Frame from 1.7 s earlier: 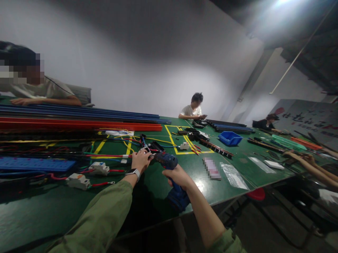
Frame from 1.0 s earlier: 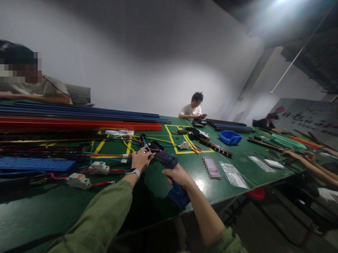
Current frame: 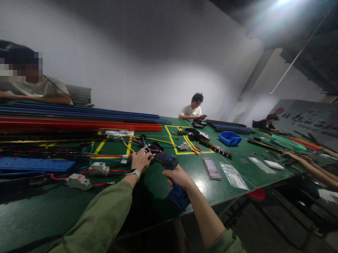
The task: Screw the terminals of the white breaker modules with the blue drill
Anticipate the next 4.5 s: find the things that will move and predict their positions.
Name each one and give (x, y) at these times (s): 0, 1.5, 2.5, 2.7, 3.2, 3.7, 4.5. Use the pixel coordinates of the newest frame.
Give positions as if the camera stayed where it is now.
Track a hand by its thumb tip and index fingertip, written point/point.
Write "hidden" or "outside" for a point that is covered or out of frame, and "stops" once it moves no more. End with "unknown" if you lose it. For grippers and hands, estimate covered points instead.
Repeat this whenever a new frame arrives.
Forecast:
blue cordless drill: (170, 164) (186, 171) (182, 160) stops
short red wire: hidden hidden hidden hidden hidden (196, 154) (169, 157)
right hand: (164, 173)/(166, 172) (178, 173)/(176, 172) (193, 163)/(193, 155) (192, 155)/(194, 150) unknown

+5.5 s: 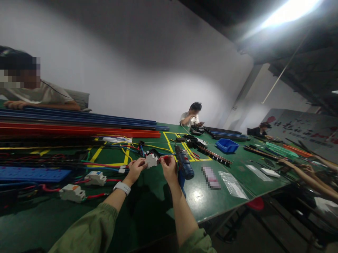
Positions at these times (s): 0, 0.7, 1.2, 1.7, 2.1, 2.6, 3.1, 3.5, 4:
blue cordless drill: (183, 169) (183, 169) (183, 169) (183, 169) (185, 171) (187, 176) (187, 175) (185, 178) (184, 177)
white breaker module: (151, 160) (152, 161) (154, 163) (154, 167) stops
short red wire: (165, 158) (165, 159) (166, 164) (166, 167) (166, 167) (166, 167) (166, 166) (164, 166) hidden
left hand: (147, 162)/(148, 161) (148, 163)/(148, 162) (153, 167)/(150, 164) stops
right hand: (162, 158)/(163, 157) (162, 159)/(163, 159) (164, 168)/(167, 163) (188, 188)/(193, 179) (177, 172)/(177, 167) (178, 178)/(176, 175) (179, 181)/(180, 180) (179, 186)/(180, 186) (178, 186)/(179, 185)

